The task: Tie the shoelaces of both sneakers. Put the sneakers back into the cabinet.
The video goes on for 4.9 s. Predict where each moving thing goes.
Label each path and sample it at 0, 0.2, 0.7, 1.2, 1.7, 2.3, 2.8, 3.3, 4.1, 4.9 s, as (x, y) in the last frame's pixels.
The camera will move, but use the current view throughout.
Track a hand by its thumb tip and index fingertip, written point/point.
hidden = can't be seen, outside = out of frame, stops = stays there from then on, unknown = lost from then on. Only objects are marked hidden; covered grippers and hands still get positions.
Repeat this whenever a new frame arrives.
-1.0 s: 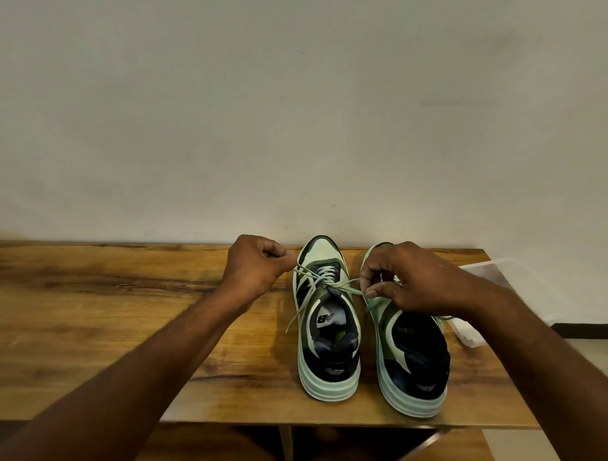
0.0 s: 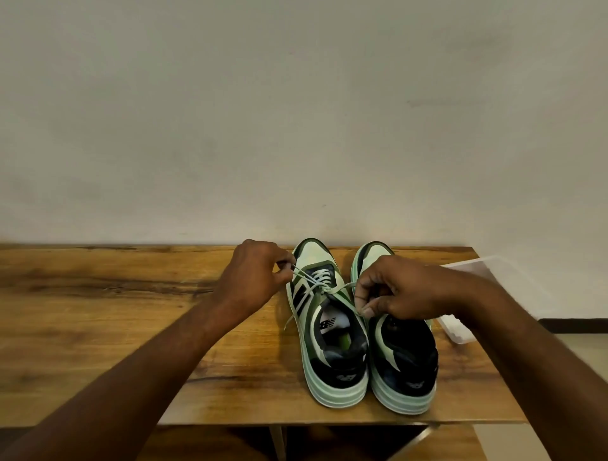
green and black sneaker: (328, 321) (326, 323) (327, 323) (317, 320) (310, 317) (305, 315) (307, 313) (306, 310) (269, 321) outside
green and black sneaker: (395, 329) (395, 329) (394, 327) (376, 323) (370, 321) (368, 320) (368, 318) (366, 319) (332, 332) outside
left hand: (289, 265)/(299, 263) (289, 272)/(299, 270) (331, 291)/(317, 283) (312, 312)/(307, 279) (337, 309)/(293, 261) (351, 383)/(274, 285) (347, 380)/(280, 302) (342, 374)/(277, 297) (298, 365)/(257, 294) outside
right hand: (362, 311)/(362, 314) (357, 316)/(357, 313) (376, 300)/(406, 299) (356, 305)/(379, 284) (349, 304)/(378, 277) (341, 372)/(396, 317) (343, 364)/(397, 320) (341, 363)/(383, 316) (303, 348)/(354, 307) outside

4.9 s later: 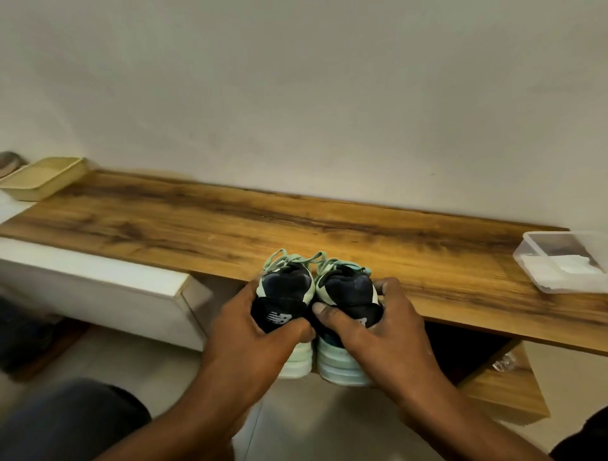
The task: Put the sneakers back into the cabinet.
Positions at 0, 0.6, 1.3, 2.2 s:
green and black sneaker: (286, 306) (247, 367) (293, 334) (285, 331)
green and black sneaker: (346, 314) (307, 379) (325, 341) (314, 336)
left hand: (306, 338)/(300, 294) (268, 400)/(262, 346) (307, 345)/(297, 321) (293, 352)/(276, 322)
right hand: (317, 311)/(356, 286) (276, 374)/(317, 353) (311, 334)/(342, 331) (300, 347)/(328, 331)

